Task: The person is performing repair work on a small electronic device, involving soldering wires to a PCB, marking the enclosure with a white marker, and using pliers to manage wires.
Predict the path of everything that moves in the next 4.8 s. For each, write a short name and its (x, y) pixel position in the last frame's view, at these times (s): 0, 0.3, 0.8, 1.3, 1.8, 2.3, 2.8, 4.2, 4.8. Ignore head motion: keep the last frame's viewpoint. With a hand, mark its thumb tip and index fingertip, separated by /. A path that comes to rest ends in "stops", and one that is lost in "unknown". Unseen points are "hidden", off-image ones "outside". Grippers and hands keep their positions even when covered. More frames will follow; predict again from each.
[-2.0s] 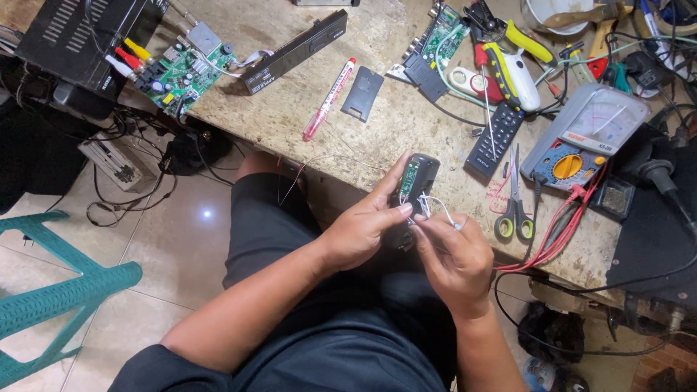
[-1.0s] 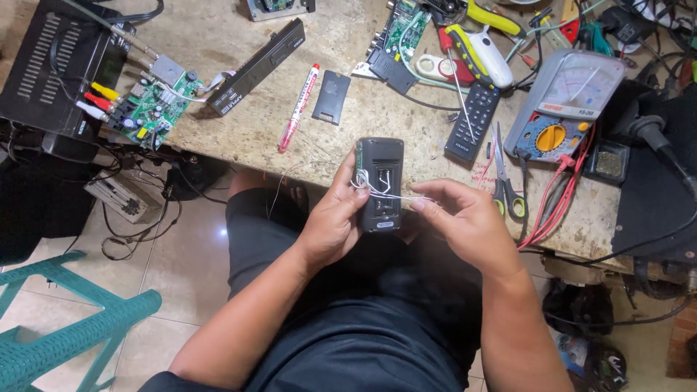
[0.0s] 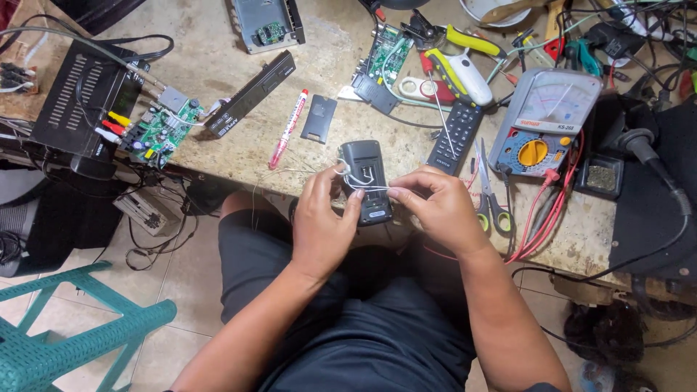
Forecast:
thin white wire leads: (368, 187) (364, 191) (381, 183) (381, 184) (379, 183) (379, 182) (379, 185) (365, 187) (365, 187)
scissors with black and green handles: (488, 196) (488, 196) (488, 196) (484, 204) (497, 259) (405, 242) (394, 219) (476, 226) (471, 172)
left hand: (362, 194)/(341, 169) (371, 201)/(349, 182) (369, 189)/(363, 186) (359, 191)/(360, 186) (360, 187)/(359, 181) (360, 189)/(359, 183) (358, 190)/(360, 183) (353, 205)/(340, 187) (354, 246)/(355, 233)
right hand: (392, 190)/(389, 184) (384, 189)/(384, 187) (406, 180)/(409, 165) (475, 234)/(495, 214) (498, 288)/(504, 271) (397, 274)/(396, 254) (384, 244)/(384, 226) (471, 261)/(485, 241) (451, 200)/(444, 190)

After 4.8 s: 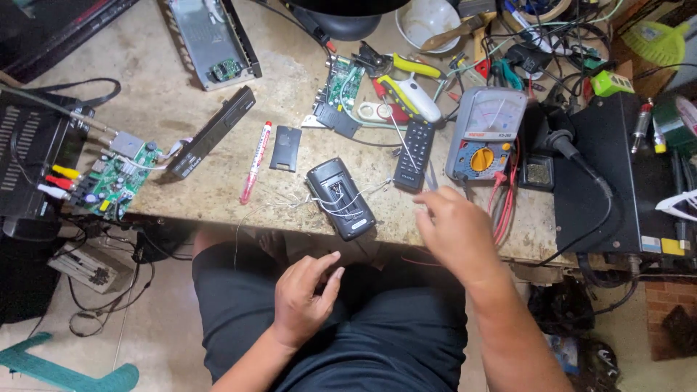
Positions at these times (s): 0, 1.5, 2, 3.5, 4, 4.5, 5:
thin white wire leads: (340, 208) (340, 208) (338, 211) (328, 211) (328, 213) (332, 216) (337, 226)
scissors with black and green handles: (432, 183) (436, 212) stops
yellow-handled wire stripper: (388, 68) (404, 47) (519, 92) (377, 242) (363, 242) (361, 246) (354, 255)
left hand: (338, 269)/(337, 256) (311, 239)/(310, 230) (338, 224)/(335, 199) (334, 216)/(333, 219) (328, 215)/(331, 214) (329, 215)/(331, 215) (338, 230)/(343, 217)
right hand: (420, 211)/(412, 202) (418, 47)/(423, 50) (547, 130)/(518, 121) (398, 257)/(369, 261) (383, 259)/(357, 264) (383, 266)/(362, 250) (382, 267)/(346, 273)

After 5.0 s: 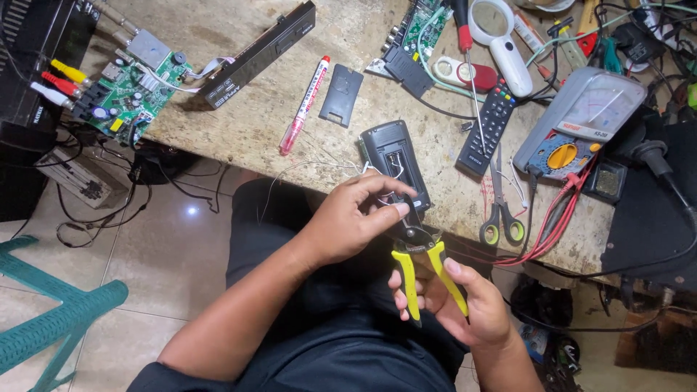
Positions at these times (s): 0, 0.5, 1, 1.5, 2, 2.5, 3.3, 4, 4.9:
thin white wire leads: (387, 198) (391, 199) (388, 195) (390, 192) (393, 193) (394, 189) (391, 187) (388, 170) (385, 169)
yellow-handled wire stripper: (416, 242) (423, 237) (427, 234) (424, 233) (424, 233) (422, 231) (421, 231) (418, 229) (406, 226)
left hand: (404, 210)/(409, 195) (390, 197)/(406, 187) (395, 200)/(400, 190) (398, 200)/(399, 190) (399, 195)/(399, 194) (400, 192)/(400, 189) (399, 191)/(400, 189) (397, 184)/(398, 182) (387, 183)/(391, 183)
right hand: (448, 263)/(398, 258) (452, 260)/(404, 254) (454, 256)/(409, 250) (450, 256)/(409, 249) (444, 262)/(410, 248) (439, 259)/(408, 246) (430, 258)/(406, 253) (413, 251)/(421, 253) (401, 253)/(404, 264)

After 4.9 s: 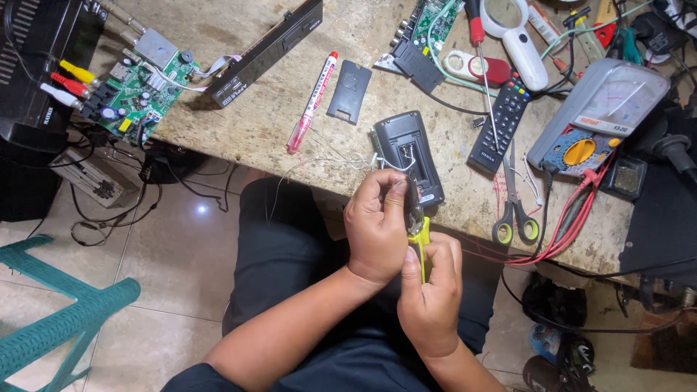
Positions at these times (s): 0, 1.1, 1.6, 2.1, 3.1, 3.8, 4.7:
thin white wire leads: (396, 169) (417, 175) (413, 176) (411, 174) (410, 174) (403, 163) (405, 174)
yellow-handled wire stripper: (417, 226) (442, 240) (438, 237) (436, 231) (435, 229) (435, 225) (509, 193)
left hand: (398, 183)/(402, 183) (425, 187)/(427, 181) (418, 183)/(424, 180) (418, 185)/(424, 179) (421, 187)/(424, 180) (411, 179)/(419, 181) (417, 184)/(413, 166)
right hand: (413, 254)/(416, 265) (458, 277)/(439, 251) (453, 268)/(429, 244) (448, 262)/(428, 238) (434, 260)/(438, 231) (427, 254)/(433, 257) (500, 206)/(527, 219)

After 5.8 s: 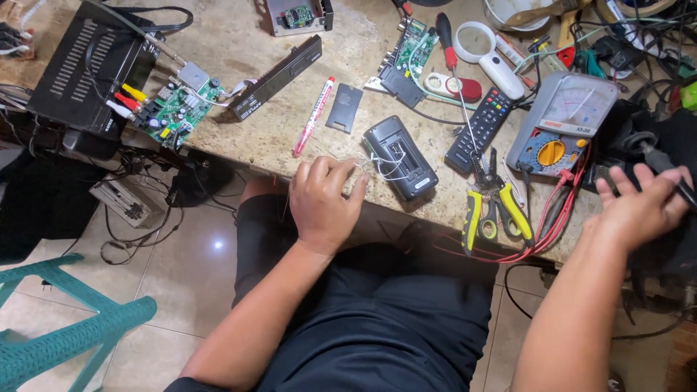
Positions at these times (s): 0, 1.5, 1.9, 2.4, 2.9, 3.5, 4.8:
soldering iron: (660, 164) (452, 209) (508, 199) (475, 207) stops
strand of solder wire: (290, 192) (317, 228) (287, 204) (297, 197) stops
left hand: (363, 173)/(354, 168) (399, 246)/(391, 256) (366, 202)/(366, 188) (380, 193)/(378, 183) stops
right hand: (673, 180)/(677, 171) (419, 253)/(446, 249) (517, 235)/(538, 201) (500, 218)/(486, 206) (498, 217)/(484, 211) (499, 215)/(482, 208) (502, 212)/(485, 207)

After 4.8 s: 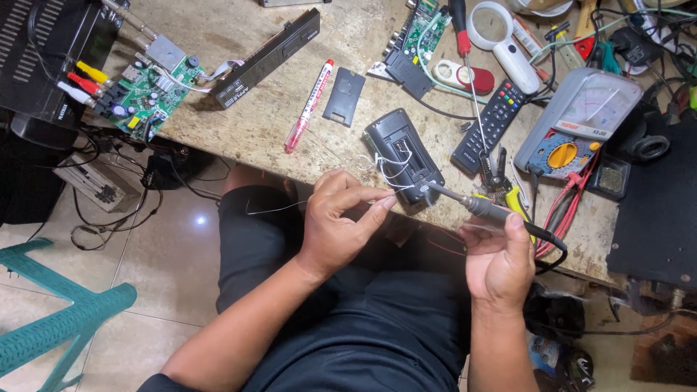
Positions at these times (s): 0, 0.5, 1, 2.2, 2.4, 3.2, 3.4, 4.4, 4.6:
soldering iron: (488, 209) (480, 194) (476, 195) (476, 196) (475, 196) (476, 196) (475, 197) (489, 211) (488, 209)
strand of solder wire: (300, 203) (296, 202) (295, 202) (295, 202) (295, 202) (295, 203) (294, 203) (293, 218) (288, 217)
left hand: (391, 200)/(390, 189) (387, 186)/(384, 173) (388, 185)/(385, 172) (388, 185)/(385, 172) (388, 185)/(385, 172) (389, 183)/(386, 172) (389, 183)/(385, 171) (387, 207)/(387, 195) (387, 208)/(383, 196)
right hand: (514, 217)/(495, 210) (507, 206)/(487, 202) (506, 206)/(482, 203) (506, 208)/(480, 204) (505, 207)/(479, 204) (504, 208)/(478, 204) (505, 208)/(479, 204) (516, 219)/(493, 212) (514, 217)/(491, 210)

